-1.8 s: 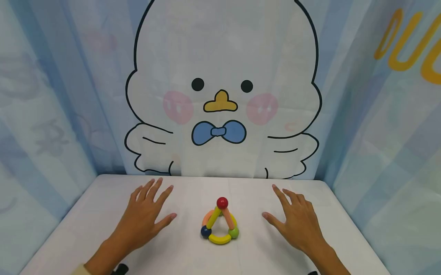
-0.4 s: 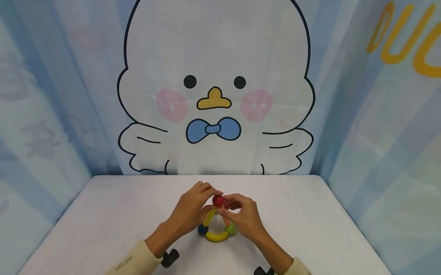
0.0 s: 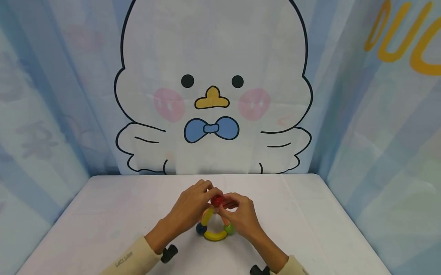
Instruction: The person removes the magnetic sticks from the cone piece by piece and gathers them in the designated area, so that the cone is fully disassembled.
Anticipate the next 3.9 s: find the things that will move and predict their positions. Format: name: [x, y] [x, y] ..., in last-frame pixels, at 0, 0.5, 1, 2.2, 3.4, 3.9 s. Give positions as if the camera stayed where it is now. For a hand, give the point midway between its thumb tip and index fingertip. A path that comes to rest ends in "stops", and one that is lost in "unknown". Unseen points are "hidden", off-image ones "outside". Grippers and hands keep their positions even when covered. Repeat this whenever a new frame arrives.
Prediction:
red magnetic ball: [217, 201] [216, 201] [210, 197] [178, 203] [149, 207] [147, 209]
left hand: [219, 202] [219, 201] [213, 197] [180, 203] [153, 207] [151, 208]

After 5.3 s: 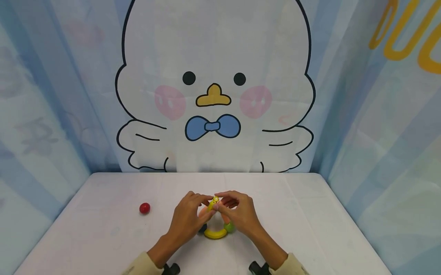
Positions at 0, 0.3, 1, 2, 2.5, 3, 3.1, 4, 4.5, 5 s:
straight yellow magnetic stick: [209, 209] [210, 208] [203, 214] [186, 221] [182, 228] [183, 231] [170, 232] stops
straight yellow magnetic stick: [216, 199] [216, 199] [216, 199] [216, 199] [216, 199] [216, 199] [216, 199] [216, 203] [217, 204] [217, 210]
left hand: [215, 203] [216, 204] [208, 204] [182, 220] [175, 229] [177, 231] [181, 227] [215, 199] [216, 201] [215, 211]

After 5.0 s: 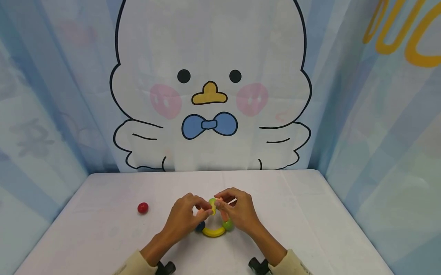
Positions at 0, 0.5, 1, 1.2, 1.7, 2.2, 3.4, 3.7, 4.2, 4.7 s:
straight yellow magnetic stick: [214, 209] [214, 215] [214, 218] stops
straight salmon-pink magnetic stick: [223, 213] [223, 213] [224, 213] [224, 213] [229, 211] [235, 212] [243, 223] [244, 225] [248, 223] [248, 223]
left hand: [213, 209] [215, 222] [217, 225] [217, 226] [217, 225] [217, 226] [216, 226] [216, 226] [204, 218] [192, 224]
right hand: [216, 199] [216, 199] [217, 199] [219, 200] [228, 201] [239, 205] [252, 221] [252, 223] [242, 216] [220, 213]

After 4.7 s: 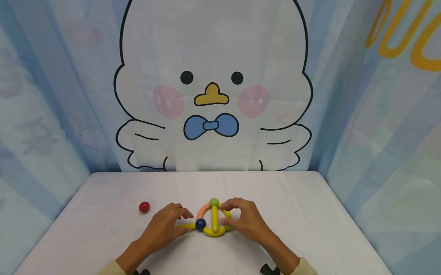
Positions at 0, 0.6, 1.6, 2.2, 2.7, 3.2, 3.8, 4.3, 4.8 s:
straight yellow magnetic stick: [185, 226] [186, 227] [189, 231] [185, 231] [167, 231] [152, 232] [135, 234] [128, 235] [128, 234]
left hand: [193, 224] [192, 228] [194, 232] [189, 233] [173, 233] [157, 234] [141, 235] [136, 235] [137, 235]
right hand: [220, 213] [207, 218] [202, 226] stops

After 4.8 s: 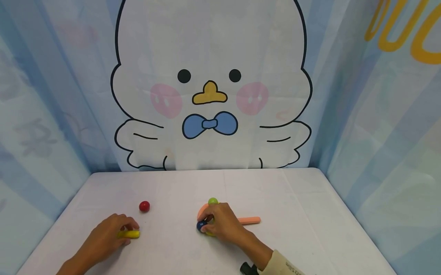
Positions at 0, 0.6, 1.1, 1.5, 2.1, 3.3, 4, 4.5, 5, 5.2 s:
straight yellow magnetic stick: hidden [215, 218] [215, 218] [215, 218] [216, 218] [203, 210] [200, 208] [198, 210] [195, 211] [191, 213]
left hand: [137, 234] [153, 229] [177, 228] [197, 228] [216, 226] [196, 213] [198, 211] [195, 213] [191, 214] [189, 215]
right hand: [202, 225] [202, 220] [210, 206] [215, 199] stops

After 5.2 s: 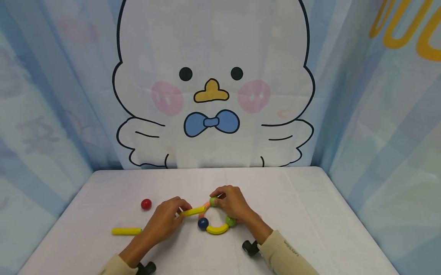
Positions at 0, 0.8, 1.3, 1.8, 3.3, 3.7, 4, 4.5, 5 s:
straight yellow magnetic stick: [193, 212] [174, 221] [160, 230] [147, 238] [122, 253] stops
left hand: [190, 214] [172, 223] [158, 231] [144, 239] [118, 252] [119, 251] [120, 247] [142, 238] [171, 232]

